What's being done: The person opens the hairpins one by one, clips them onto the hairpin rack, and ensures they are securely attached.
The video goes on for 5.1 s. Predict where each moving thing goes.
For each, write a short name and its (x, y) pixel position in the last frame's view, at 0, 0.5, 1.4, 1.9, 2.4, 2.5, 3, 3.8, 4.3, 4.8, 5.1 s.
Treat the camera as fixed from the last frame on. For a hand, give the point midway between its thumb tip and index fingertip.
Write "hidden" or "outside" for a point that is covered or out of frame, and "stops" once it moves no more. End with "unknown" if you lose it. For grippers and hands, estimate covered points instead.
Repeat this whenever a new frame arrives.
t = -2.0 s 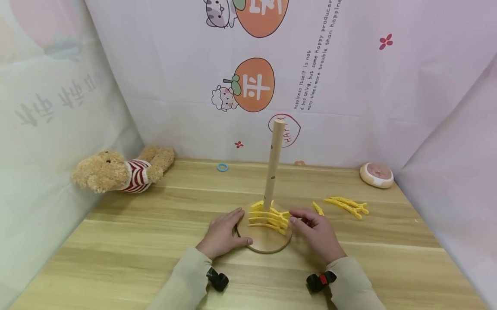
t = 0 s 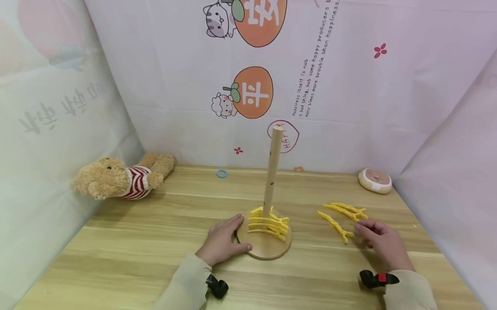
yellow hair clip: (335, 225) (335, 224) (338, 210) (306, 208) (294, 207) (292, 207) (277, 212) (272, 214) stops
right hand: (361, 223) (350, 232) (353, 217) (327, 212) (315, 212) (313, 212) (299, 218) (291, 217) (292, 217) (304, 211) (314, 209)

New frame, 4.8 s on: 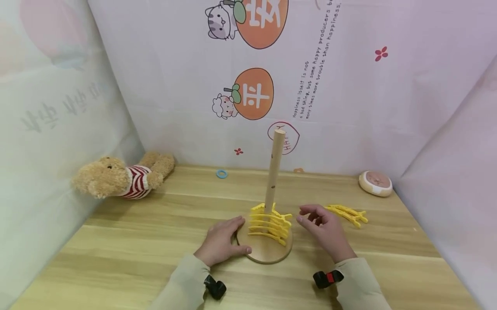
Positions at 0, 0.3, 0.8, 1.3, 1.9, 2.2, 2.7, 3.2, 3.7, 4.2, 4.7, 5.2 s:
yellow hair clip: (345, 214) (345, 214) (344, 214) (343, 214) (337, 215) (342, 209) (334, 204) (322, 200) (311, 201) (299, 205) (292, 206) (284, 207)
right hand: (303, 213) (313, 211) (332, 209) (357, 217) (353, 223) (356, 216) (350, 213) (341, 209) (332, 211) (323, 212) (315, 214) (305, 215)

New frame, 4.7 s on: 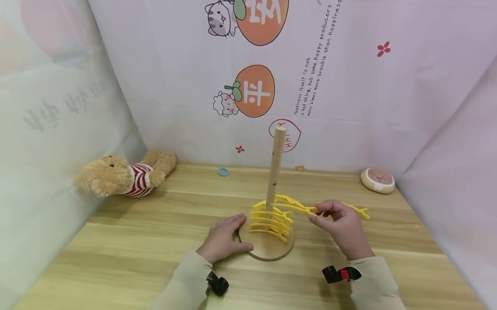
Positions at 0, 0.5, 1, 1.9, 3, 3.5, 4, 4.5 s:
yellow hair clip: (293, 203) (285, 205) (277, 205) stops
right hand: (316, 212) (306, 213) (299, 214) (298, 210) (358, 211) (368, 209) (362, 214) (367, 217)

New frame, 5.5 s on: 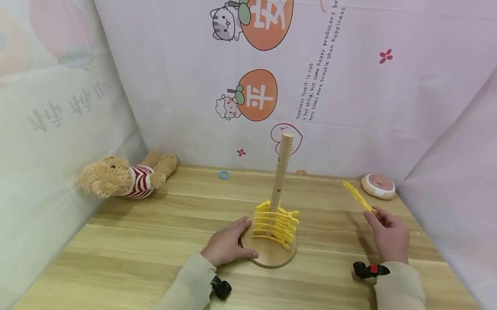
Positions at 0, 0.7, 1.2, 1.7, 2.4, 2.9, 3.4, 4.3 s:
yellow hair clip: (359, 197) (340, 181) (322, 183) (300, 191) (283, 198) (280, 201) stops
right hand: (374, 209) (360, 193) (343, 198) (319, 205) (303, 208) (297, 210) stops

